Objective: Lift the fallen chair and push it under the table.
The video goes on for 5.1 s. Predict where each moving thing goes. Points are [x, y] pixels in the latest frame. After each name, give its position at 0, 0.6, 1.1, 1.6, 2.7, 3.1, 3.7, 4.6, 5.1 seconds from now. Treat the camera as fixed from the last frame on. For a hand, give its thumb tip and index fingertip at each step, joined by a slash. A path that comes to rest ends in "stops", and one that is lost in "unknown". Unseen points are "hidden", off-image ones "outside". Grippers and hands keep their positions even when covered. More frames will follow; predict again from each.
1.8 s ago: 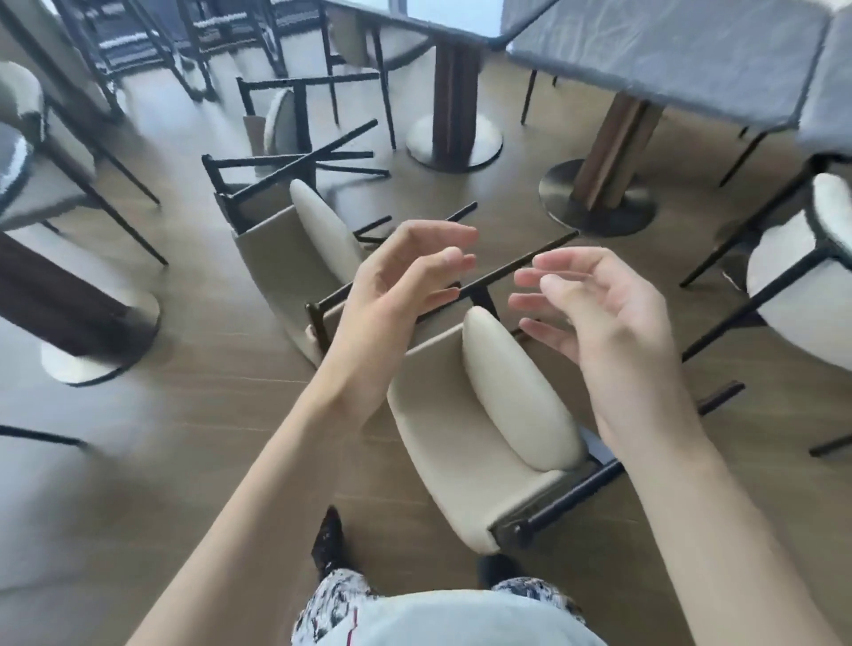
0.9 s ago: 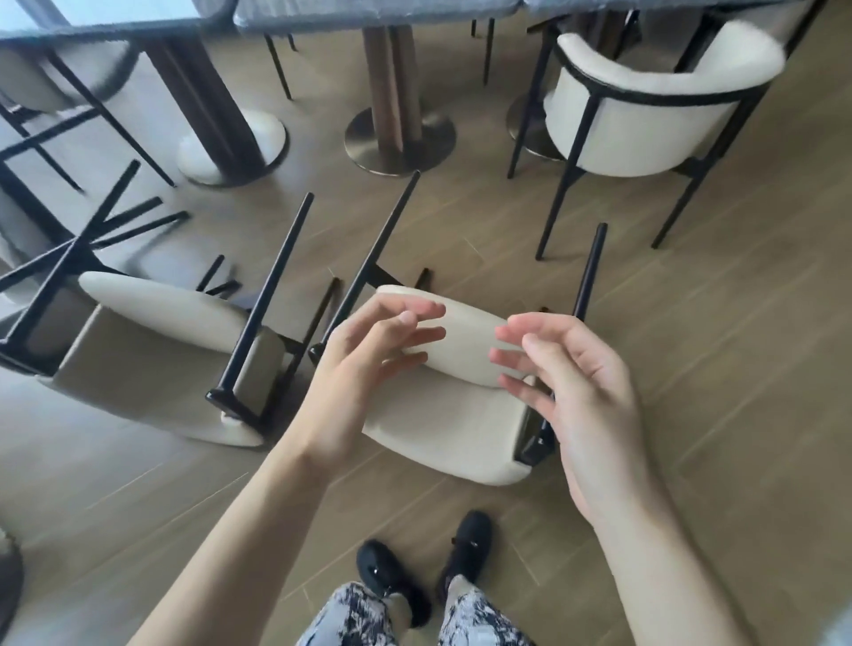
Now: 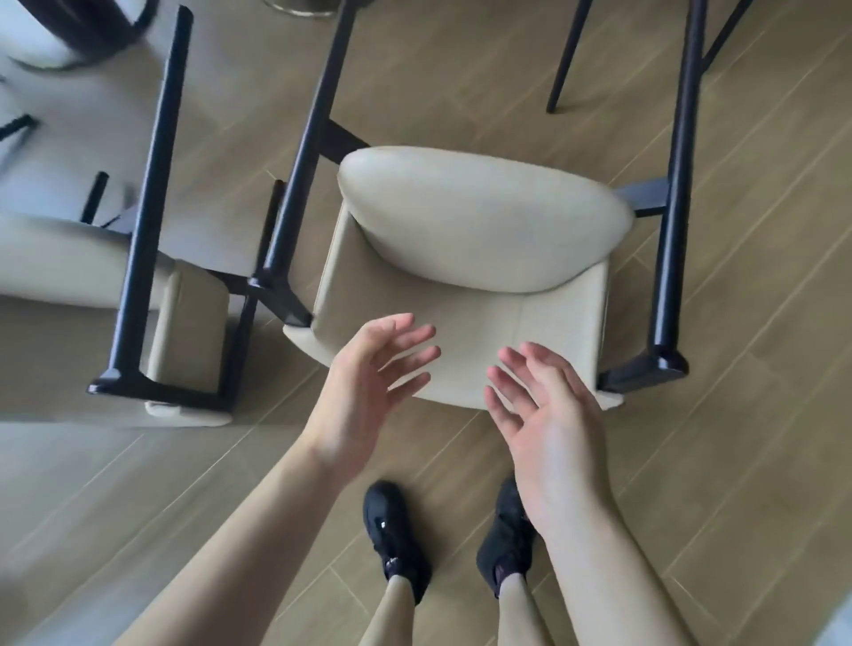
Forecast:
beige armchair with black frame: [473, 273] [473, 273] [449, 357] [453, 341] [522, 190] [531, 63] [529, 13] [535, 1] [529, 0]
left hand: [393, 330]/[416, 328] [435, 395]/[442, 401] [421, 379]/[411, 394] [407, 367]/[400, 375] [381, 334]/[316, 359] [468, 248]/[457, 131] [492, 111]/[455, 18] [498, 83]/outside [497, 89]/outside
right hand: [524, 363]/[514, 355] [472, 405]/[468, 410] [481, 392]/[479, 402] [489, 389]/[486, 393] [586, 326]/[610, 387] [625, 148]/[700, 197] [596, 78]/outside [589, 85]/outside [594, 86]/outside

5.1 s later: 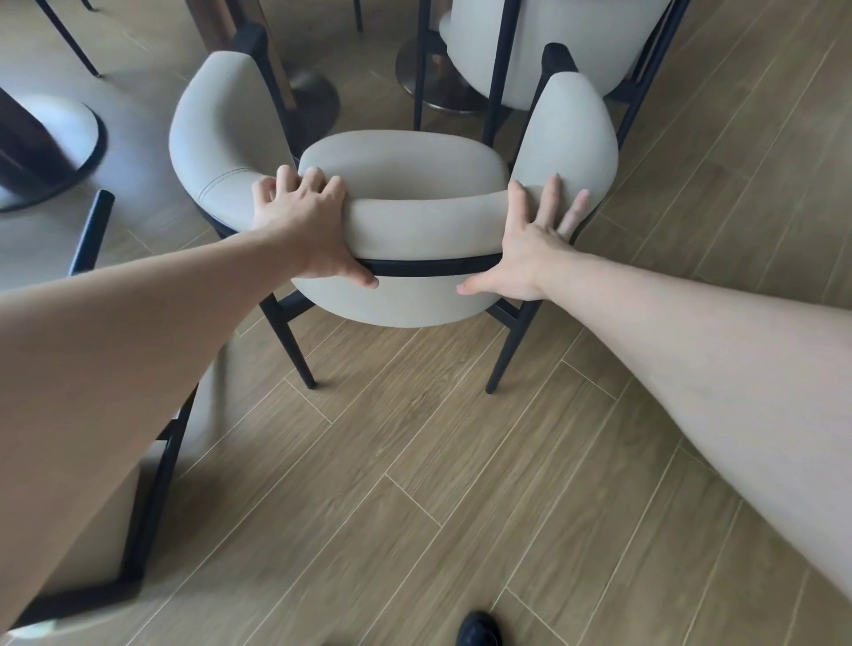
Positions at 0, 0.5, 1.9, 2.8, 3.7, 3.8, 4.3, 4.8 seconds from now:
beige armchair with black frame: [402, 213] [402, 214] [345, 76] outside outside outside outside outside
left hand: [378, 290]/[335, 212] [370, 279]/[334, 223] [365, 138]/[335, 103] [335, 39]/[312, 19] [328, 27]/[301, 8] [330, 32]/[298, 3] [328, 43]/outside [336, 22]/outside
right hand: [461, 289]/[516, 181] [465, 291]/[513, 198] [469, 124]/[448, 70] [432, 37]/outside [426, 24]/outside [424, 17]/outside [351, 31]/outside [334, 14]/outside

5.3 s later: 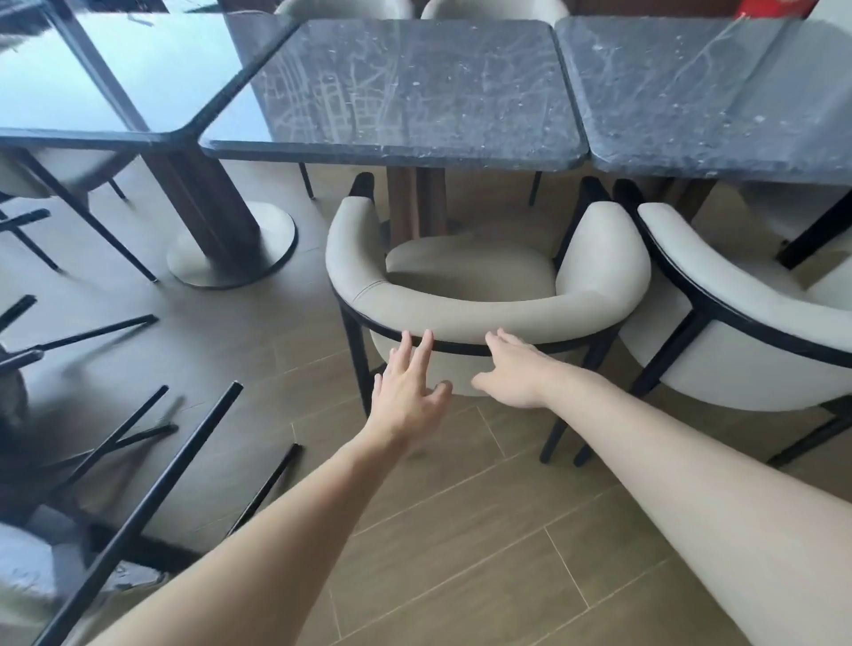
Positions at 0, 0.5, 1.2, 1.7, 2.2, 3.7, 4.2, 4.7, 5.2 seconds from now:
left hand: [444, 381]/[424, 326] outside/[84, 518] unknown
right hand: [477, 370]/[488, 324] [176, 541]/[189, 414] unknown

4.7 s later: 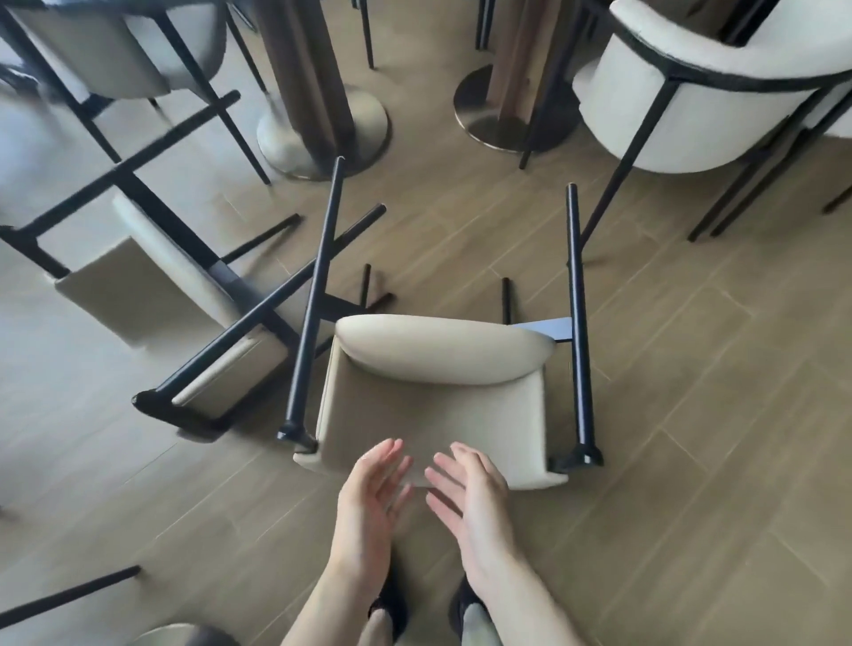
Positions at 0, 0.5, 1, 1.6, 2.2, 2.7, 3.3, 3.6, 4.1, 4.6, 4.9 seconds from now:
beige armchair with black frame: [439, 384] [439, 384] [439, 384] [426, 415] [428, 401] [443, 338] [488, 285] [492, 262] [484, 237] [486, 166] [482, 162]
left hand: [379, 455]/[395, 442] [353, 468]/[366, 466] [389, 481]/[389, 486] [378, 468]/[364, 460] [376, 474]/[363, 477] [372, 428]/[355, 444] [392, 358]/[367, 381] [410, 330]/[390, 360] [437, 283]/[417, 316] [467, 184]/[406, 215] [436, 146]/[388, 186]
right hand: [457, 453]/[445, 444] [434, 484]/[427, 487] [431, 487]/[434, 497] [478, 469]/[484, 469] [495, 469]/[505, 473] [505, 427]/[519, 441] [541, 365]/[554, 390] [561, 330]/[575, 352] [541, 291]/[587, 260] [524, 251]/[529, 197] [528, 232]/[528, 183]

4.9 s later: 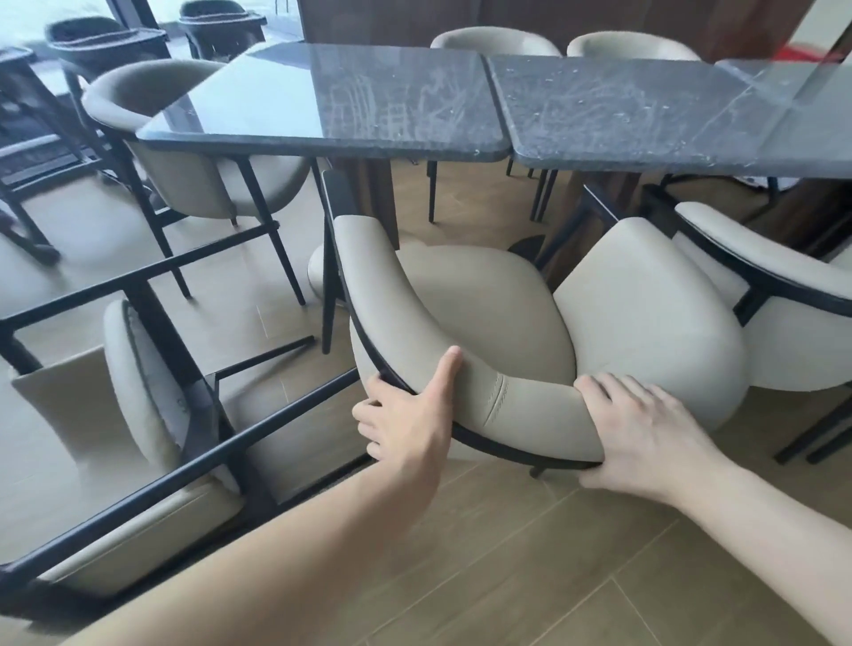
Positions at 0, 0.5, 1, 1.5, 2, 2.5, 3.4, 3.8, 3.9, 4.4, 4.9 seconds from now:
beige armchair with black frame: [513, 353] [501, 303] [516, 278] [553, 270] [521, 284] [520, 286] [538, 288] [537, 279] stops
left hand: [446, 335]/[381, 363] [412, 247]/[366, 267] [453, 231]/[388, 245] [468, 210]/[433, 209] [410, 226]/[386, 236] [423, 258]/[357, 247] [437, 261]/[404, 261] [441, 248]/[409, 249] [439, 245]/[409, 245] [472, 256]/[462, 246] [539, 336]/[539, 281]
right hand: [569, 476]/[574, 397] [584, 407]/[578, 334] [623, 346]/[593, 301] [585, 341]/[597, 294] [512, 363]/[533, 303] [621, 370]/[582, 315] [621, 366]/[588, 313] [619, 341]/[592, 293] [614, 337]/[589, 289] [610, 336]/[589, 290] [559, 336]/[562, 283]

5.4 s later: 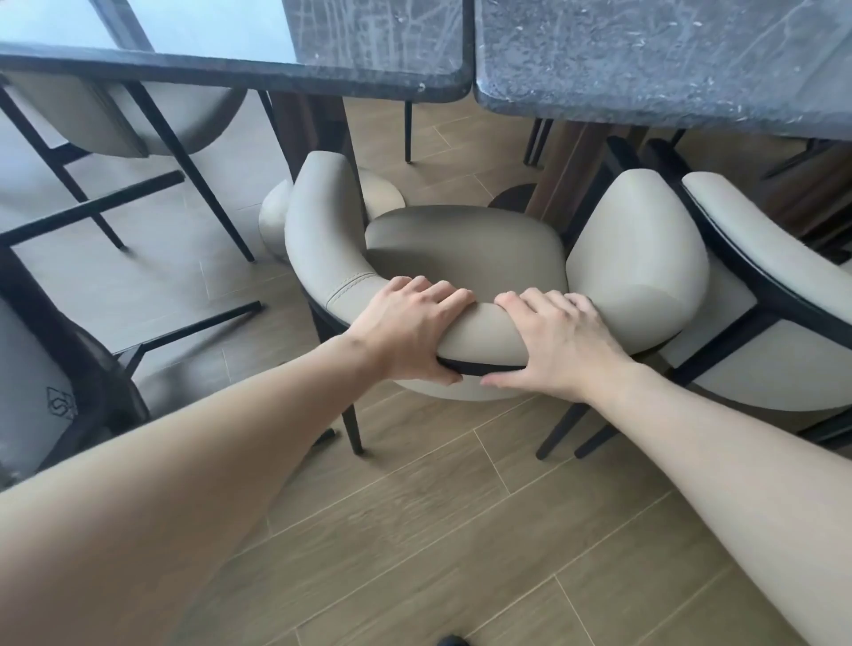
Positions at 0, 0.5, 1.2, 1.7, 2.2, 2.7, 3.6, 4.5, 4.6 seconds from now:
beige armchair with black frame: [473, 290] [491, 295] stops
left hand: [457, 379]/[464, 303] [348, 346]/[360, 279] unknown
right hand: [481, 384]/[502, 308] [411, 306]/[395, 240] unknown

